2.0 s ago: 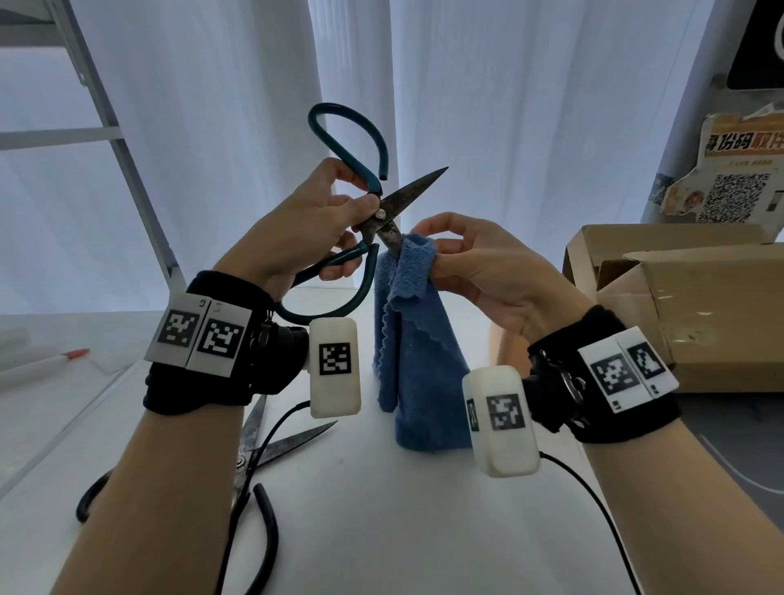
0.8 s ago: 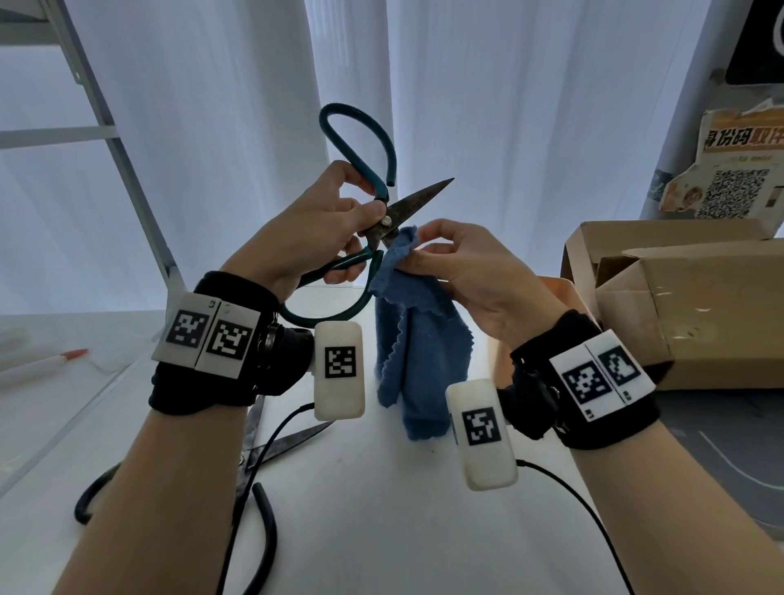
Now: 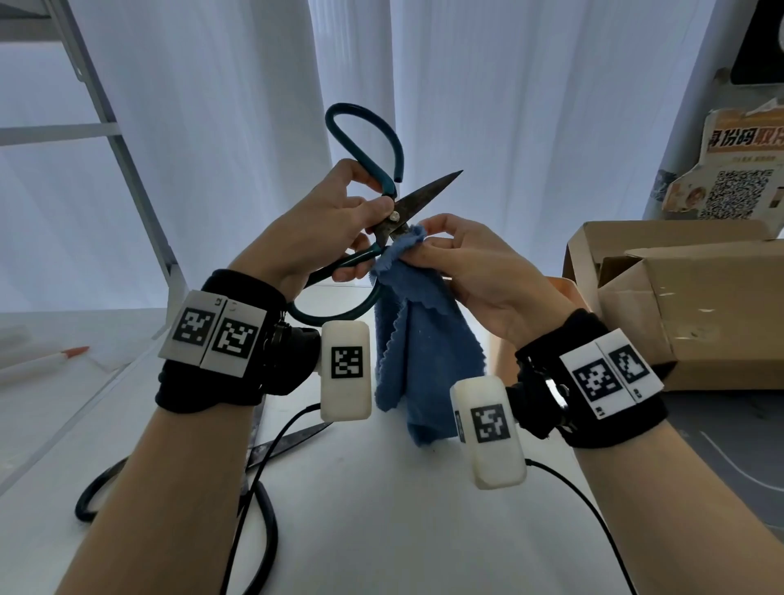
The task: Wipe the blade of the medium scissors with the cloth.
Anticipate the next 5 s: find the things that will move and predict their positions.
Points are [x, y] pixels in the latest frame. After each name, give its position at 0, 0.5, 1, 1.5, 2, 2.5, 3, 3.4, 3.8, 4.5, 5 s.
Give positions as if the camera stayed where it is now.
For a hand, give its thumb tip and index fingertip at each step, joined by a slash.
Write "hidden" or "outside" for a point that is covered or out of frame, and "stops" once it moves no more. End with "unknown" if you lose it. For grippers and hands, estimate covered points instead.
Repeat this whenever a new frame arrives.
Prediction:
teal-handled scissors: [393, 217] [399, 227] [396, 222] [394, 222] [381, 216] [369, 207] [361, 205] [351, 199] [372, 209] [394, 216] [396, 216]
blue cloth: [426, 335] [410, 331] [429, 334] [428, 340] [422, 336] [424, 340] [422, 337] [426, 335] [418, 324] [424, 331] [426, 333]
left hand: [389, 197]/[385, 189] [396, 208]/[390, 198] [391, 207]/[387, 200] [390, 204]/[383, 200] [375, 199]/[369, 194] [361, 192]/[359, 187] [354, 189]/[350, 184] [340, 182]/[337, 179] [365, 193]/[360, 187] [390, 198]/[383, 192] [390, 199]/[383, 193]
right hand: [399, 250]/[405, 238] [415, 265]/[412, 231] [405, 253]/[417, 229] [402, 248]/[411, 227] [408, 263]/[403, 228] [396, 252]/[397, 235] [402, 268]/[397, 238] [405, 245]/[411, 242] [430, 216]/[424, 232] [398, 238]/[385, 260] [400, 237]/[384, 262]

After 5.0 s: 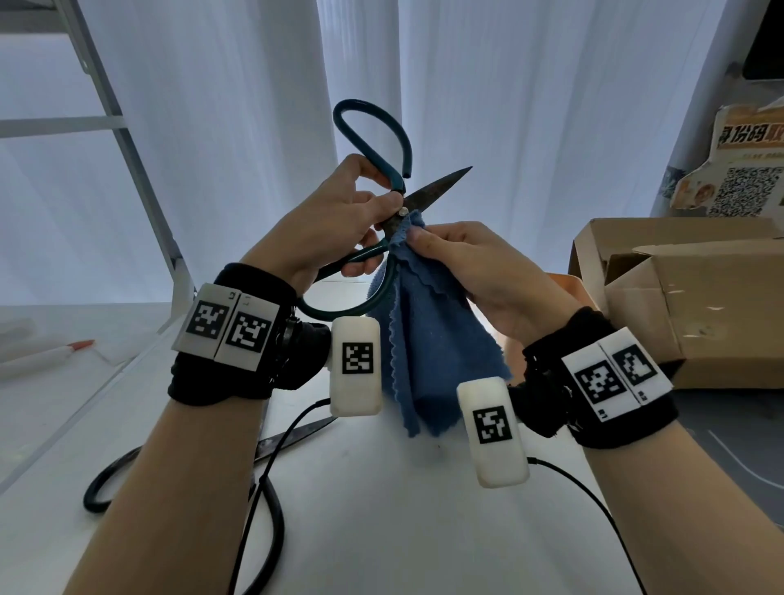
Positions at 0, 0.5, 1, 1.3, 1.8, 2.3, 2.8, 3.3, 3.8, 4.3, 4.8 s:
teal-handled scissors: [403, 211] [402, 212] [396, 213] [388, 209] [382, 208] [372, 201] [361, 195] [351, 192] [355, 200] [393, 212] [405, 221]
blue cloth: [432, 329] [429, 331] [415, 329] [427, 332] [417, 333] [421, 335] [433, 338] [426, 337] [416, 299] [413, 311] [425, 325]
left hand: [398, 194]/[390, 188] [398, 194]/[390, 186] [393, 193]/[384, 185] [384, 189]/[375, 184] [375, 192]/[368, 186] [364, 185]/[358, 180] [353, 180]/[348, 178] [339, 176]/[337, 172] [348, 184]/[344, 180] [387, 195]/[380, 189] [402, 204]/[395, 194]
right hand: [408, 231]/[391, 257] [409, 236]/[391, 258] [411, 247]/[392, 267] [405, 239]/[390, 260] [402, 249]/[389, 269] [400, 246]/[393, 272] [396, 242]/[392, 274] [399, 234]/[399, 277] [470, 200]/[444, 202] [421, 253]/[406, 223] [422, 257]/[414, 223]

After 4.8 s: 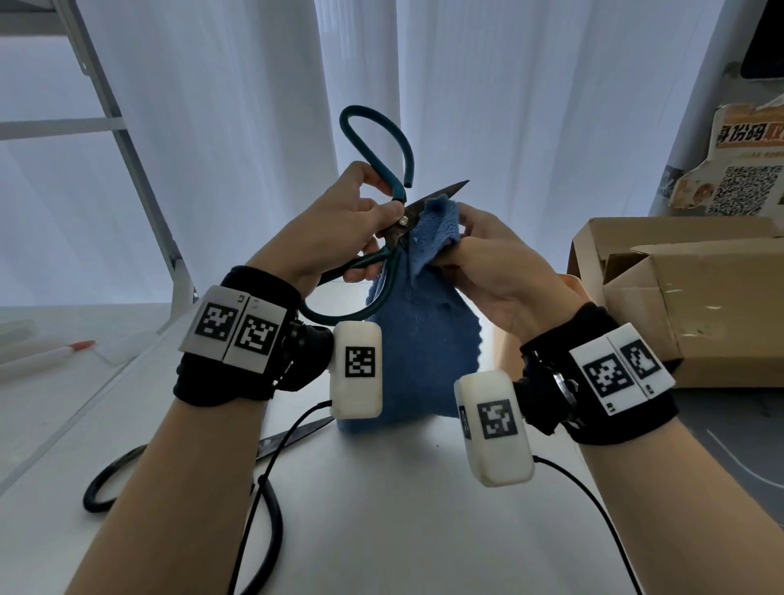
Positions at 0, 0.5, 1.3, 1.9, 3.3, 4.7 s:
teal-handled scissors: [403, 221] [397, 218] [367, 207] [370, 201] [406, 227] [419, 225]
blue cloth: [424, 325] [422, 324] [420, 333] [429, 333] [412, 338] [414, 336]
left hand: [399, 205]/[393, 194] [392, 202]/[386, 194] [361, 190]/[358, 185] [365, 187]/[357, 177] [398, 215]/[398, 191] [410, 212]/[411, 191]
right hand: [420, 257]/[412, 223] [423, 267]/[408, 226] [418, 280]/[406, 251] [426, 253]/[420, 245] [413, 255]/[412, 243] [416, 244]/[417, 222]

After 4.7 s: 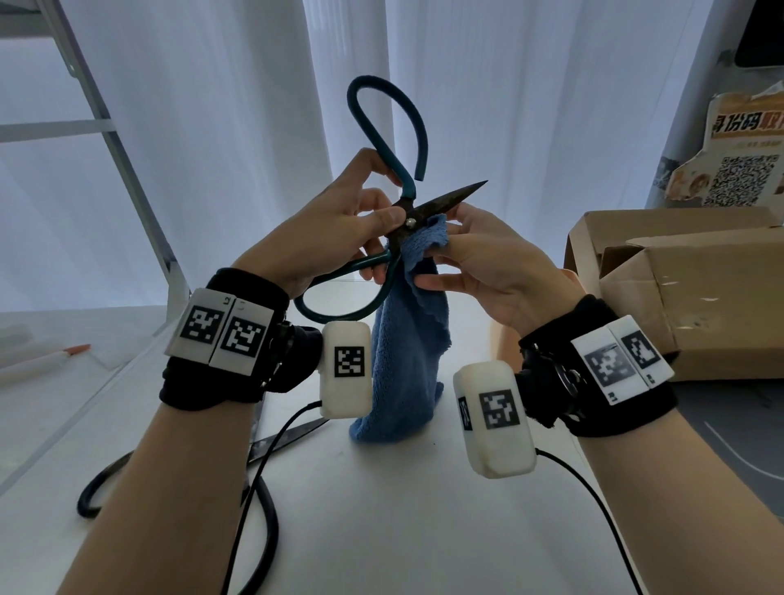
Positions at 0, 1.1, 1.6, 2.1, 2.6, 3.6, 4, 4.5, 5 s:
teal-handled scissors: [410, 222] [403, 218] [399, 210] [394, 208] [386, 206] [371, 197] [356, 186] [374, 207] [390, 209]
left hand: [401, 209]/[402, 187] [395, 204]/[396, 181] [387, 198]/[390, 174] [382, 195]/[384, 172] [371, 191]/[373, 169] [358, 183]/[360, 164] [341, 174]/[343, 157] [364, 195]/[367, 173] [378, 196]/[380, 175]
right hand: [408, 241]/[409, 219] [414, 248]/[405, 220] [411, 238]/[411, 222] [407, 251]/[410, 232] [409, 263]/[406, 238] [414, 269]/[406, 241] [435, 264]/[424, 245] [402, 223]/[404, 217] [402, 236]/[424, 219]

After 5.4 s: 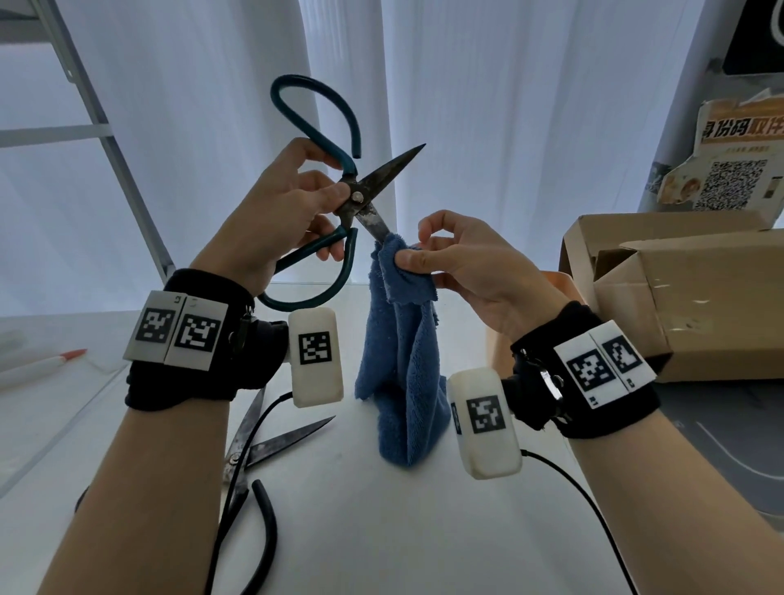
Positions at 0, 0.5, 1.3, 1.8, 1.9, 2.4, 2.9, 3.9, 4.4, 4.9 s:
teal-handled scissors: [356, 198] [350, 193] [327, 187] [327, 188] [325, 187] [319, 185] [326, 190] [388, 234] [372, 222] [378, 196]
blue cloth: [404, 347] [415, 354] [413, 390] [400, 399] [400, 398] [412, 344] [420, 333] [449, 350] [442, 362] [442, 361]
left hand: [341, 186]/[345, 169] [334, 182]/[333, 168] [306, 175]/[303, 161] [307, 175]/[303, 161] [304, 175]/[300, 161] [298, 172]/[294, 158] [307, 176]/[303, 162] [387, 248]/[404, 218] [339, 235]/[348, 215] [357, 203]/[361, 214]
right hand: [397, 255]/[418, 239] [417, 264]/[432, 248] [405, 313]/[407, 309] [410, 432]/[402, 421] [408, 412]/[402, 406] [424, 272]/[416, 264] [421, 256]/[416, 255] [471, 162]/[399, 237] [411, 250]/[382, 261] [404, 227]/[384, 234]

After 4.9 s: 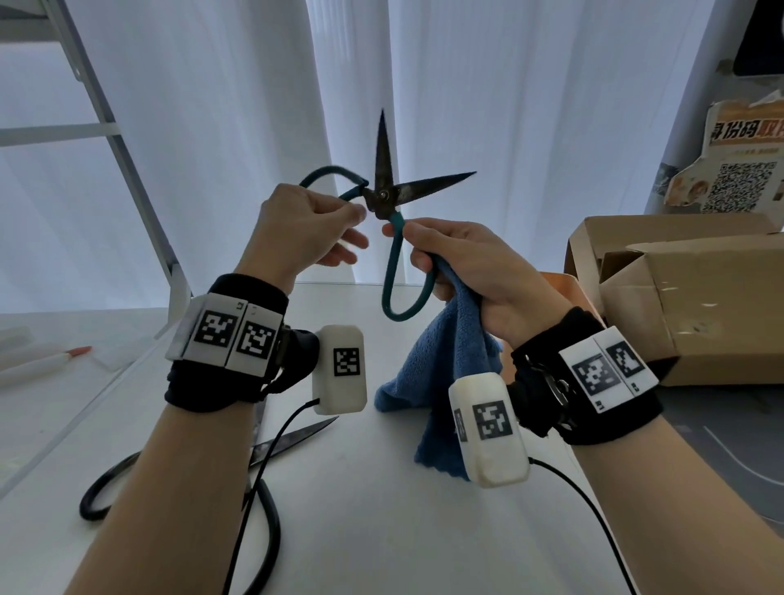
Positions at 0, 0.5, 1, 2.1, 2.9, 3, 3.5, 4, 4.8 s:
teal-handled scissors: [383, 196] [377, 184] [325, 166] [366, 203] [384, 214] [393, 221] [390, 218] [398, 218] [403, 222]
blue cloth: [447, 362] [442, 361] [445, 360] [431, 342] [421, 345] [424, 345] [419, 343] [424, 343] [425, 348]
left hand: [363, 203]/[366, 214] [373, 183]/[376, 181] [322, 163]/[327, 162] [361, 199]/[361, 189] [379, 216]/[375, 202] [390, 220]/[387, 209] [385, 217]/[382, 204] [394, 219]/[390, 208] [398, 224]/[394, 210]
right hand: [410, 227]/[389, 234] [399, 227]/[381, 230] [443, 244]/[413, 230] [450, 217]/[453, 221] [437, 210]/[453, 213] [441, 209]/[457, 209] [413, 235]/[428, 215] [400, 235]/[403, 244] [400, 247]/[404, 250]

